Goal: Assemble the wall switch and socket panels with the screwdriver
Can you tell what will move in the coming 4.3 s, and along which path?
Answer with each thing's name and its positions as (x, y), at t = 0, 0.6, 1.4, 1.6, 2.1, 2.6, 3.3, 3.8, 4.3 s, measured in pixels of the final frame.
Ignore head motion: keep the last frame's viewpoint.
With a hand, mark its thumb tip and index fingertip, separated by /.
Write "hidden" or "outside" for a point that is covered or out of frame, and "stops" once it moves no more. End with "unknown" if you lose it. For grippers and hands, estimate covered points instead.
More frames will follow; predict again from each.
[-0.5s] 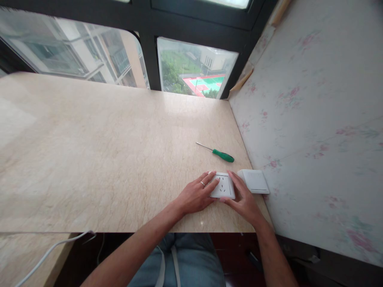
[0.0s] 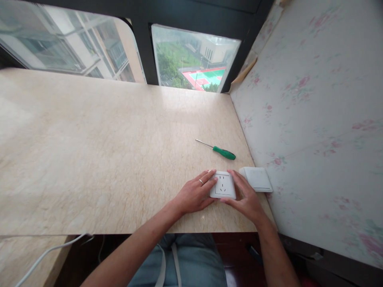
white wall socket box: (223, 185) (223, 185) (223, 185) (223, 184) (223, 185) (222, 185) (234, 180) stops
white square cover frame: (223, 185) (223, 185) (223, 185) (223, 185) (223, 185) (222, 185) (234, 180) stops
left hand: (217, 200)/(219, 179) (217, 199)/(220, 178) (218, 199)/(217, 176) (218, 198)/(217, 174) (218, 198)/(216, 171) (219, 204)/(213, 169) (228, 194)/(223, 163) (228, 193)/(223, 163) (201, 192)/(198, 168)

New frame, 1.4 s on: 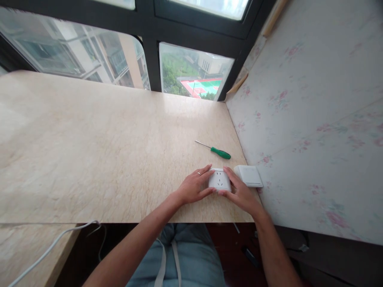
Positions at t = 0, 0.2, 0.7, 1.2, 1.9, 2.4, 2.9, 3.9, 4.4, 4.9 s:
white wall socket box: (220, 180) (219, 180) (220, 180) (219, 180) (229, 176) stops
green-handled screwdriver: (214, 150) (214, 150) (214, 150) (214, 150) (214, 150) (214, 150) (214, 150) (213, 148) (222, 154) (231, 160)
white square cover frame: (220, 180) (219, 180) (219, 180) (219, 180) (229, 176) stops
left hand: (215, 191)/(215, 172) (215, 190)/(214, 170) (215, 190)/(213, 168) (216, 196)/(211, 165) (224, 189)/(219, 161) (224, 188)/(220, 161) (200, 186)/(197, 165) (155, 171)/(160, 168) stops

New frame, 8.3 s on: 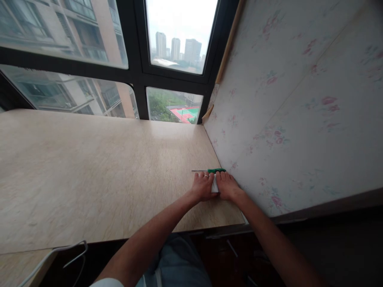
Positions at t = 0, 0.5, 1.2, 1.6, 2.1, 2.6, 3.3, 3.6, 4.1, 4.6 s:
white wall socket box: (208, 183) (178, 191) (109, 195) (109, 198) (109, 198) (109, 197) (112, 195) (109, 194) (104, 191) (104, 191)
wall switch box: (223, 183) (212, 190) (139, 182) (141, 185) (141, 185) (141, 185) (141, 185) (139, 186) (136, 192) (136, 196)
white square cover frame: (208, 183) (178, 190) (97, 192) (55, 201) (44, 206) (37, 212) stops
white square cover frame: (223, 183) (212, 189) (133, 179) (125, 168) (100, 167) stops
white rectangular switch rocker: hidden hidden hidden (140, 183) (140, 183) (140, 183) (140, 183) (138, 184) (135, 192) (138, 195)
white rectangular switch rocker: hidden hidden hidden (142, 183) (142, 183) (142, 183) (140, 186) (138, 188) (136, 191) (138, 194)
left hand: (219, 194)/(213, 175) (185, 205)/(184, 180) (112, 205)/(109, 176) (71, 196)/(56, 190) (65, 199)/(51, 192) (106, 206)/(103, 178) (109, 212)/(107, 180) (99, 208)/(100, 181) (114, 207)/(108, 178) (134, 216)/(120, 182)
right hand: (219, 192)/(216, 174) (214, 202)/(207, 184) (133, 198)/(127, 179) (115, 183)/(119, 162) (101, 176)/(94, 163) (130, 168)/(130, 167) (134, 197)/(125, 177) (133, 197)/(124, 177) (128, 209)/(119, 182) (125, 216)/(131, 178)

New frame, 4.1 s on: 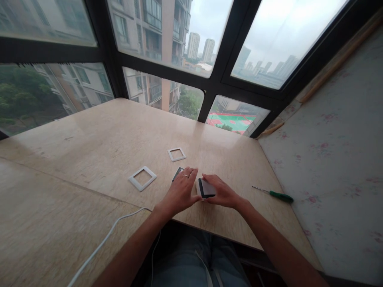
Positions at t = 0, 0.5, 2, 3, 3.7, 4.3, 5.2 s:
wall switch box: (206, 188) (213, 193) (207, 197) (208, 198) (209, 199) (205, 195) (207, 195)
white rectangular switch rocker: (207, 187) (216, 192) (211, 195) (212, 196) (214, 197) (215, 195) (214, 168)
white rectangular switch rocker: (211, 188) (220, 192) (214, 195) (215, 196) (217, 197) (216, 195) (214, 193)
left hand: (198, 196)/(199, 170) (219, 211)/(207, 177) (216, 212)/(206, 183) (217, 212)/(206, 184) (215, 213)/(206, 185) (213, 208)/(201, 182) (211, 208)/(201, 182)
right hand: (204, 201)/(200, 175) (214, 209)/(217, 176) (210, 214)/(208, 184) (210, 214)/(209, 184) (213, 216)/(209, 190) (210, 210)/(212, 191) (213, 164)/(214, 164)

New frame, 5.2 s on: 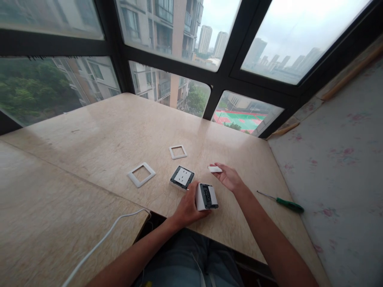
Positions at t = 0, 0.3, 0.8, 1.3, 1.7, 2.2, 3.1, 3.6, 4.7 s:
wall switch box: (206, 197) (206, 197) (206, 199) (208, 200) (208, 201) (207, 201) (207, 203) (207, 203) (208, 208)
white rectangular switch rocker: (215, 169) (184, 156) (160, 160) stops
white rectangular switch rocker: (213, 195) (212, 196) (212, 202) (214, 198) (216, 200) stops
left hand: (209, 211)/(201, 183) (209, 211)/(201, 183) (209, 212)/(202, 183) (211, 215)/(204, 183) (214, 217)/(206, 186) (214, 216)/(205, 185) (214, 217)/(205, 188) (214, 218)/(205, 187) (206, 217)/(209, 195)
right hand: (215, 164)/(216, 164) (184, 157)/(186, 153) (164, 156)/(167, 153) (208, 187)/(204, 178) (214, 217)/(210, 186) (214, 212)/(210, 188) (215, 213)/(210, 195) (216, 213)/(211, 195) (212, 198)/(215, 203)

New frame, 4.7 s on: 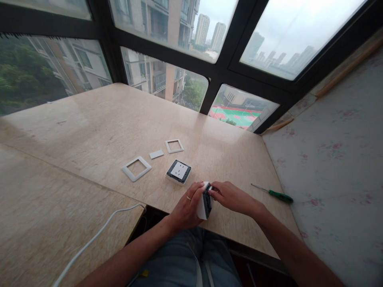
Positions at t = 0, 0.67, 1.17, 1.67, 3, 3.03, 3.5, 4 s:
white rectangular switch rocker: (212, 196) (212, 194) (211, 192) (212, 174) (152, 144) (152, 144) (150, 146) hidden
left hand: (202, 209)/(206, 188) (202, 208)/(205, 188) (202, 206)/(203, 186) (205, 204)/(198, 181) (207, 209)/(201, 182) (207, 209)/(201, 182) (209, 209)/(206, 189) (209, 210)/(203, 184)
right hand: (209, 191)/(212, 196) (207, 189)/(211, 191) (209, 184)/(209, 190) (212, 170)/(211, 170) unknown

